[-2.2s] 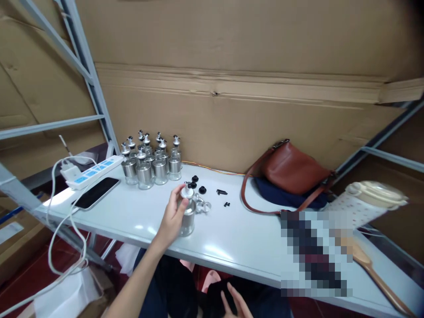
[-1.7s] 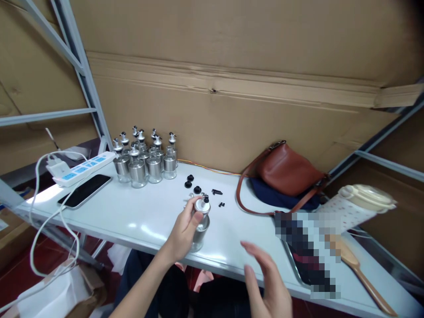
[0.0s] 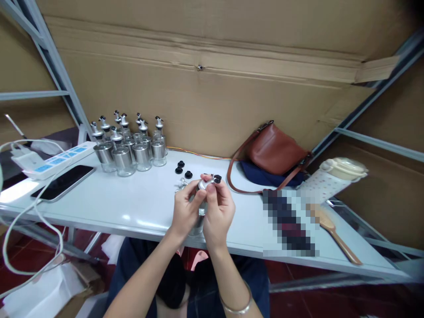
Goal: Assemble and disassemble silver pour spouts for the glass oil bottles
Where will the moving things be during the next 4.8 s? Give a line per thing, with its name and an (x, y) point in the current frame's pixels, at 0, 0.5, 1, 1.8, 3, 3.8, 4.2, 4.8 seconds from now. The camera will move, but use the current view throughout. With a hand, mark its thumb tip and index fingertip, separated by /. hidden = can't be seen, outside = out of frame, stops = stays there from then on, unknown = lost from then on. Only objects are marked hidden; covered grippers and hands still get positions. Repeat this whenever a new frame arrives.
glass oil bottle with steel sleeve: (198, 223) (194, 220) (153, 200) (135, 166) stops
silver pour spout: (205, 184) (208, 192) (242, 180) (200, 185) (195, 189) (199, 188) (199, 190) (194, 186)
black flip lever: (217, 178) (224, 189) (251, 175) (202, 178) (201, 184) (202, 180) (203, 182) (215, 175)
black ribbed rubber stopper: hidden (199, 193) (235, 182) (197, 191) (190, 191) (195, 191) (195, 192) (188, 190)
left hand: (206, 187)/(210, 182) (208, 198)/(207, 187) (149, 171)/(154, 170) (143, 152)/(137, 145) (195, 191)/(197, 189) (205, 191)/(198, 191) (201, 188)/(197, 193) (198, 185)/(194, 187)
right hand: (209, 183)/(203, 179) (217, 187)/(205, 185) (247, 173)/(243, 176) (198, 179)/(201, 176) (196, 183)/(199, 186) (200, 179)/(199, 183) (200, 179)/(203, 188) (216, 169)/(218, 172)

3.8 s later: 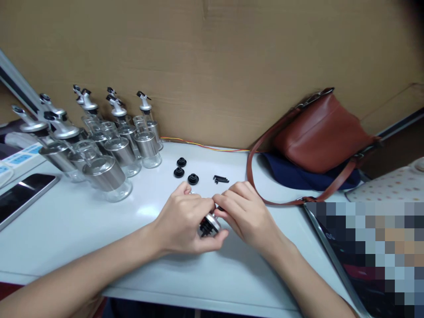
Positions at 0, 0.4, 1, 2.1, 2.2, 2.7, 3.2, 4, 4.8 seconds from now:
silver pour spout: (211, 221) (212, 223) (203, 220) (202, 203) (201, 203) (207, 210) (202, 204) (203, 205) (205, 206)
black flip lever: (217, 207) (219, 210) (233, 184) (221, 177) stops
tiny black spout cap: hidden hidden (217, 206) (213, 193) (213, 194) (220, 201) (225, 179) (231, 194) hidden
black ribbed rubber stopper: (205, 228) (205, 228) (192, 228) (193, 211) (193, 211) (198, 217) (193, 211) stops
left hand: (222, 225)/(209, 224) (215, 218)/(207, 227) (210, 219)/(202, 221) (205, 205)/(202, 205) (206, 205)/(203, 205) (218, 223)/(208, 210) (206, 205)/(206, 203) (208, 206)/(206, 203) (218, 219)/(206, 202)
right hand: (213, 210)/(211, 208) (214, 210)/(217, 214) (235, 176)/(237, 179) (224, 186)/(216, 180) (220, 192)/(211, 187) (221, 196)/(224, 214) (231, 184)/(224, 183) (242, 194)/(225, 193) (219, 197)/(223, 195)

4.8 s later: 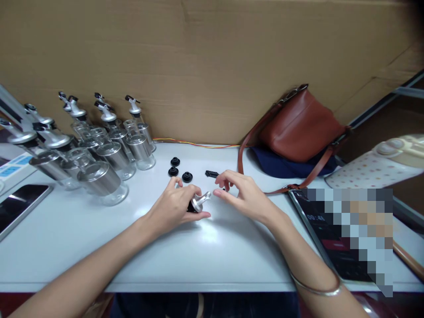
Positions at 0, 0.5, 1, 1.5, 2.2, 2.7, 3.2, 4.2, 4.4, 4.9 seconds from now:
silver pour spout: (199, 201) (206, 199) (208, 204) (201, 197) (201, 198) (202, 199) (211, 192) (199, 220) (196, 211) (188, 209)
black ribbed rubber stopper: (191, 207) (198, 200) (201, 205) (194, 198) (194, 199) (194, 200) (178, 177) hidden hidden hidden
left hand: (211, 212)/(200, 198) (208, 211)/(201, 196) (201, 207)/(201, 200) (196, 196)/(192, 199) (192, 184)/(181, 207) (192, 197)/(192, 196) (178, 182)/(180, 172) (179, 174)/(185, 168) (185, 179)/(191, 177) (187, 179)/(189, 169)
right hand: (211, 192)/(216, 190) (208, 194)/(217, 213) (208, 197)/(221, 219) (204, 196)/(211, 215) (208, 201)/(201, 199) (205, 198)/(207, 214) (211, 188)/(218, 210) (204, 216)/(194, 218) (205, 215)/(198, 208) (199, 220)/(193, 213)

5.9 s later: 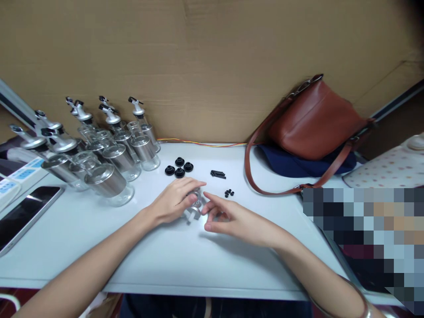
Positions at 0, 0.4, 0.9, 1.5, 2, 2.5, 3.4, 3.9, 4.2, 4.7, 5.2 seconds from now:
glass oil bottle with steel sleeve: (85, 167) (85, 167) (83, 170) (81, 172) (86, 205) (218, 275) (224, 278) (221, 278) (219, 262) (137, 239) (86, 188)
silver pour spout: (62, 142) (62, 142) (60, 143) (58, 144) (51, 173) (215, 246) (227, 278) (235, 310) (273, 237) (256, 240) (247, 244)
black flip lever: (48, 133) (48, 133) hidden hidden hidden (222, 229) (246, 260) (261, 279) (258, 257) (256, 239) (254, 231)
left hand: (197, 196)/(206, 186) (200, 200)/(202, 198) (113, 156)/(109, 141) (62, 154)/(44, 147) (41, 184)/(48, 169) (215, 260)/(214, 219) (230, 283)/(227, 220) (253, 284)/(228, 217) (246, 285)/(231, 219) (117, 226)/(118, 198) (87, 180)/(36, 156)
right hand: (204, 227)/(196, 200) (204, 227)/(195, 201) (226, 180)/(226, 173) (229, 178)/(231, 170) (233, 211)/(232, 193) (236, 262)/(223, 217) (248, 283)/(205, 264) (251, 273)/(214, 249) (279, 206)/(257, 212) (256, 231)/(245, 220) (247, 245)/(238, 227)

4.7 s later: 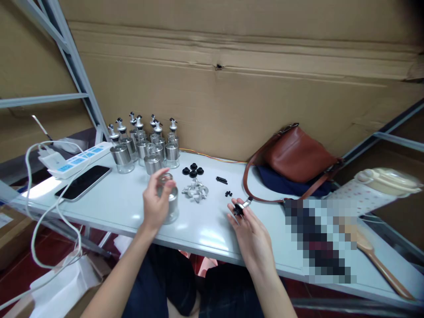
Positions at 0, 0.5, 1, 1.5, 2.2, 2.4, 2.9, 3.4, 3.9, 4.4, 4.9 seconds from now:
glass oil bottle with steel sleeve: (168, 201) (135, 169) (140, 163) stops
silver pour spout: (242, 208) (237, 213) (224, 208) (214, 176) (209, 190) (211, 189) (215, 199) (204, 178) (202, 177) (205, 179) (206, 181)
black flip lever: (241, 199) (243, 204) (221, 199) (218, 168) (213, 180) (216, 182) (220, 190) (231, 177) (228, 186) (224, 181) (223, 181)
left hand: (172, 180)/(168, 170) (147, 160)/(121, 142) (158, 160)/(139, 139) (222, 189)/(215, 164) (219, 194)/(211, 190) (219, 198)/(215, 189) (221, 208)/(222, 198) (209, 186)/(206, 180) (206, 181)/(203, 176) (209, 183)/(208, 178) (210, 186)/(209, 179)
right hand: (243, 205)/(238, 201) (237, 214)/(233, 210) (221, 212)/(218, 208) (205, 178)/(220, 182) (212, 187)/(210, 168) (217, 189)/(208, 176) (219, 194)/(212, 191) (230, 169)/(234, 173) (235, 183)/(230, 186) (229, 182)/(222, 177) (226, 182)/(222, 179)

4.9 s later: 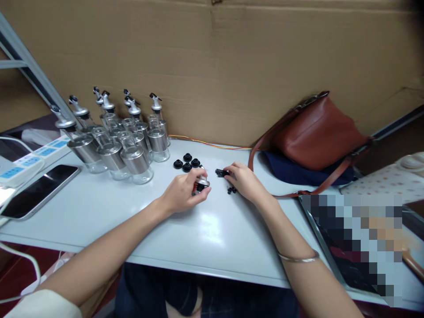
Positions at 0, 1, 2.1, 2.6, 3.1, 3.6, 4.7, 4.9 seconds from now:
silver pour spout: (202, 181) (208, 177) (214, 177) (217, 180) (217, 179) (200, 166) (202, 168) (203, 168)
tiny black spout cap: hidden (217, 170) hidden hidden (225, 174) (236, 168) (232, 188) (231, 188)
left hand: (207, 188)/(205, 179) (202, 181)/(209, 173) (211, 189)/(221, 182) (212, 184)/(220, 182) (219, 191)/(221, 179) (206, 175)/(202, 165) (206, 178)/(204, 166) (207, 179)/(206, 168)
right hand: (226, 175)/(221, 172) (218, 172)/(212, 170) (223, 170)/(215, 172) (225, 166)/(233, 185) (226, 165)/(232, 183) (236, 170)/(234, 171) (236, 192)/(231, 188) (235, 191)/(229, 189)

